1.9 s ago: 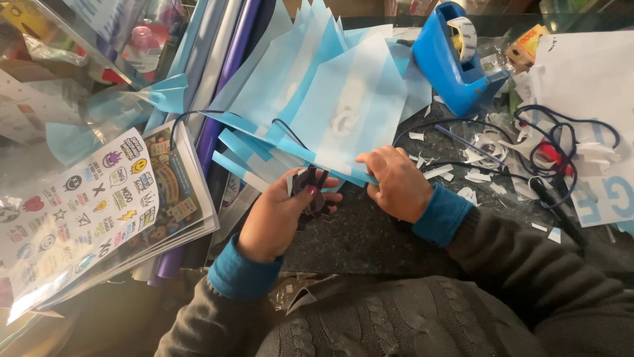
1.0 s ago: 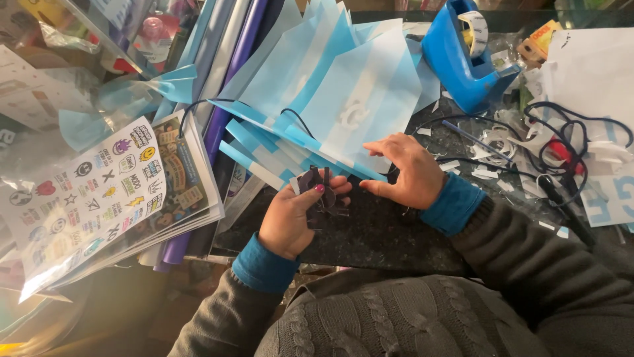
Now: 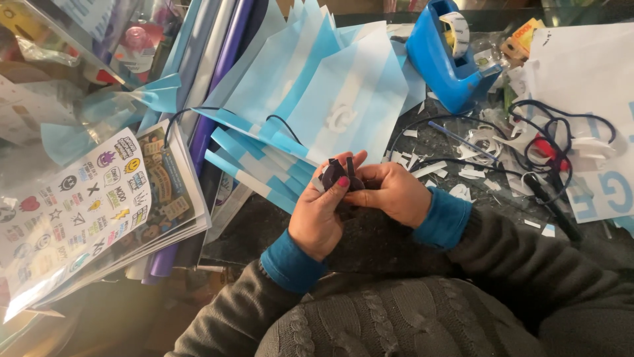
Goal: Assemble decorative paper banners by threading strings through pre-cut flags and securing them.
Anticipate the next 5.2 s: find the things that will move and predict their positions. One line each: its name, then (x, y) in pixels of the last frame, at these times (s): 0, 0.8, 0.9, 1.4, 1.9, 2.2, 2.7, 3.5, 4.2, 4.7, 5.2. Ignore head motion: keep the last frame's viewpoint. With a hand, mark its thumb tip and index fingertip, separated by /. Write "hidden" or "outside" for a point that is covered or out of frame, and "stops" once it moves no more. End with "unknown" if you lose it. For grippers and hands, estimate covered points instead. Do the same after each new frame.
bunch of black cut-out letters: (341, 176) (398, 109) (398, 106) (381, 113) (397, 111) stops
pointed striped flag with letter G: (347, 105) (347, 105) (347, 105) (347, 105) (350, 97) (349, 100) (357, 95) (361, 93) (363, 94) (374, 90) (386, 107)
plain striped swallowtail flags: (277, 75) (277, 75) (277, 75) (277, 75) (272, 74) (274, 75) (270, 66) (274, 72) (277, 70) (274, 78) (224, 96)
dark blue cord: (286, 126) (286, 126) (286, 126) (286, 126) (290, 124) (286, 119) (290, 106) (300, 110) (299, 114) (310, 108) (344, 159)
left hand: (344, 178)/(348, 156) (292, 211)/(299, 190) (270, 209)/(281, 190) (260, 189)/(268, 181) (251, 121)/(255, 144) (252, 117)/(258, 129) (236, 113)/(239, 111) (270, 121)/(252, 129) (265, 113)/(271, 121) (237, 85)/(232, 73) (227, 157)/(232, 143)
right hand: (351, 197)/(341, 188) (398, 121)/(397, 121) (399, 115)/(399, 115) (381, 116)/(404, 96) (337, 162)/(340, 152) (343, 159)/(344, 151) (357, 144)/(362, 139) (353, 153)/(362, 151) (354, 153)/(363, 153) (387, 145)/(394, 141) (420, 168)/(421, 160)

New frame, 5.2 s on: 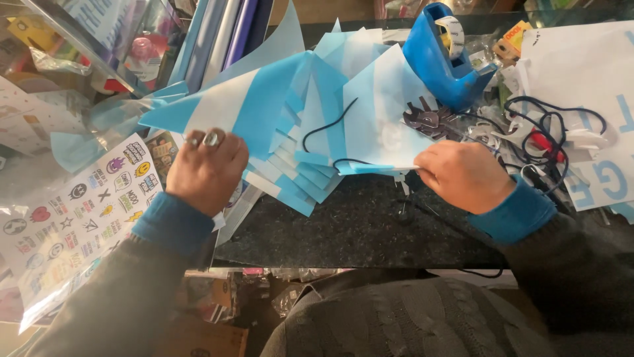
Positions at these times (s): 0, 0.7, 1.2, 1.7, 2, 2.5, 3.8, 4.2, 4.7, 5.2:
pointed striped flag with letter G: (386, 114) (385, 122) (384, 120) (390, 118) (399, 119) (399, 119) (380, 125) (387, 123) stops
pointed striped flag with letter A: hidden hidden hidden hidden hidden hidden hidden hidden (306, 119) (276, 106)
plain striped swallowtail flags: (233, 101) (163, 112) (80, 134) (137, 145) (243, 144) (318, 121) (174, 152) (210, 152) stops
dark blue cord: (349, 161) (346, 165) (346, 165) (346, 165) (346, 165) (346, 165) (346, 165) (356, 165) (361, 174) (351, 165)
left hand: (233, 161)/(238, 147) (92, 152)/(95, 153) (49, 175)/(51, 174) (39, 222)/(46, 222) (156, 193)/(154, 192) (261, 185)/(259, 173) (151, 212)/(107, 199) (172, 207)/(103, 201) (308, 143)/(302, 146) (258, 118)/(254, 124)
right hand: (419, 172)/(420, 165) (412, 200)/(408, 165) (385, 202)/(382, 162) (352, 194)/(351, 167) (342, 167)/(341, 161) (383, 124)/(377, 127) (391, 170)/(390, 160) (389, 183)/(387, 172) (402, 194)/(395, 182) (411, 193)/(407, 183)

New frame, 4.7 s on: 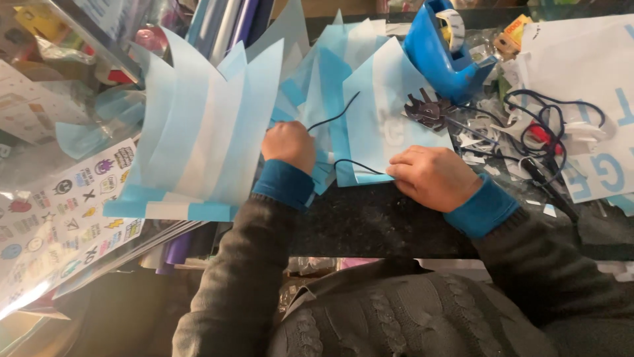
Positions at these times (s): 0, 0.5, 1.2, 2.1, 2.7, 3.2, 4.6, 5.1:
pointed striped flag with letter G: (387, 116) (389, 113) (378, 93) (400, 101) (444, 49) (472, 56) (470, 148) (470, 148)
swallowtail striped flag with letter R: (327, 104) (323, 107) (300, 123) (329, 107) (400, 85) (396, 90) (399, 144) (394, 148)
pointed striped flag with letter A: (302, 109) (270, 94) (218, 94) (232, 55) (277, 55) (306, 60) (300, 135) (287, 142)
dark blue cord: (357, 164) (346, 155) (353, 116) (345, 143) (412, 40) hidden (340, 199) (346, 197)
left hand: (304, 134)/(298, 136) (251, 107)/(247, 113) (134, 72)/(143, 74) outside outside (86, 113)/(96, 99) (314, 221)/(324, 201) (309, 219)/(313, 204)
right hand: (399, 185)/(392, 173) (408, 184)/(404, 174) (451, 136)/(455, 129) (359, 165)/(354, 147) (476, 93)/(478, 79) (554, 111)/(557, 80) (434, 206)/(417, 190) (428, 222)/(412, 196)

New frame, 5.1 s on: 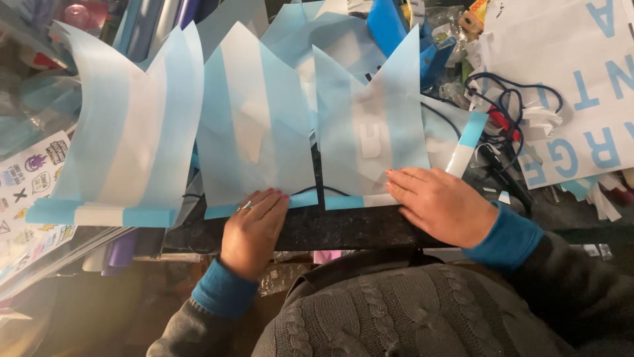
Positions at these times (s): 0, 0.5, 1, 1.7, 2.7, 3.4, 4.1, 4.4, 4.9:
swallowtail striped flag with letter R: (371, 134) (368, 132) (367, 132) (370, 128) (393, 130) stops
pointed striped flag with letter A: (254, 127) (258, 125) (254, 126) (260, 124) (295, 119) (304, 116) (308, 119) (306, 116) (301, 114)
dark blue cord: (319, 187) (307, 189) (313, 183) (348, 186) (363, 194) (373, 194) (379, 193) (378, 189) hidden
left hand: (281, 211)/(284, 195) (291, 212)/(289, 195) (292, 208)/(295, 189) (304, 204)/(304, 190) (238, 218)/(239, 210) (336, 234)/(323, 192) (349, 227)/(325, 183) (352, 227)/(324, 184) (351, 234)/(311, 183)
right hand: (404, 212)/(388, 185) (324, 197)/(313, 185) (339, 185)/(333, 180) (365, 181)/(358, 180) (361, 191)/(353, 176) (373, 190)/(369, 171) (391, 199)/(393, 193) (390, 195)/(392, 190) (358, 194)/(348, 184)

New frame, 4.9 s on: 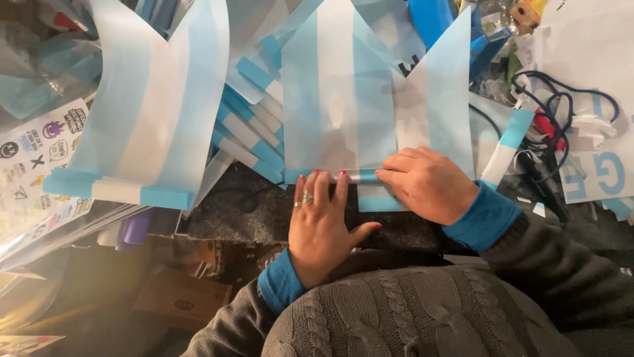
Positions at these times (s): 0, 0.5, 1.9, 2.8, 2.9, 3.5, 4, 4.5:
pointed striped flag with letter A: (338, 99) (336, 95) (340, 98) (341, 97) (341, 98) (342, 97) (332, 96) (330, 82)
piece of clear tape: hidden hidden (496, 30) (507, 64) (507, 62) (505, 54) (390, 127) (286, 162)
left hand: (377, 226)/(341, 171) (364, 222)/(331, 169) (366, 221)/(342, 171) (366, 218)/(344, 170) (366, 218)/(344, 169) (365, 216)/(341, 168) (361, 218)/(330, 169) (362, 219)/(317, 166)
right hand: (389, 186)/(379, 175) (397, 187)/(385, 175) (502, 3)/(498, 8) (531, 42)/(521, 50) (525, 50)/(518, 57) (509, 58)/(506, 62) (396, 114)/(388, 118) (288, 157)/(289, 158)

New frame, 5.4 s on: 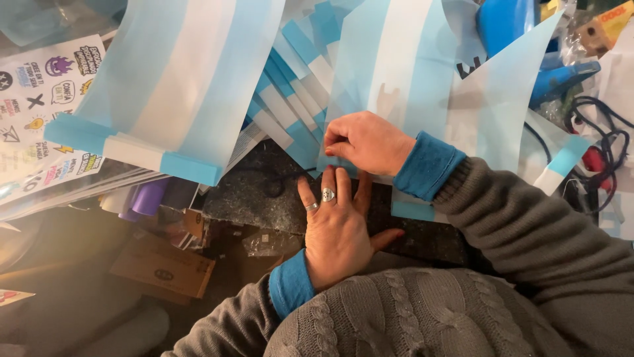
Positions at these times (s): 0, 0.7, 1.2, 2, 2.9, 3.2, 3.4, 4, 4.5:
pointed striped flag with letter A: (388, 81) (392, 80) (394, 79) (394, 81) (400, 80) (411, 89) (411, 84) (414, 93) (411, 85)
dark blue cord: (302, 175) (302, 175) (302, 175) (302, 175) (302, 175) (302, 175) (310, 175) (332, 175) (350, 175)
left hand: (400, 232)/(360, 168) (399, 230)/(361, 168) (399, 231)/(362, 166) (399, 231)/(362, 169) (397, 228)/(366, 173) (365, 212)/(356, 193) (331, 188)/(328, 173) (352, 167)/(363, 155) (337, 186)/(344, 185)
right hand: (329, 152)/(330, 146) (329, 152)/(332, 146) (331, 152)/(329, 149) (328, 157)/(330, 149) (357, 168)/(370, 149) (372, 190)/(376, 164) (380, 186)/(386, 177) (393, 180)/(390, 154) (400, 171)/(393, 148)

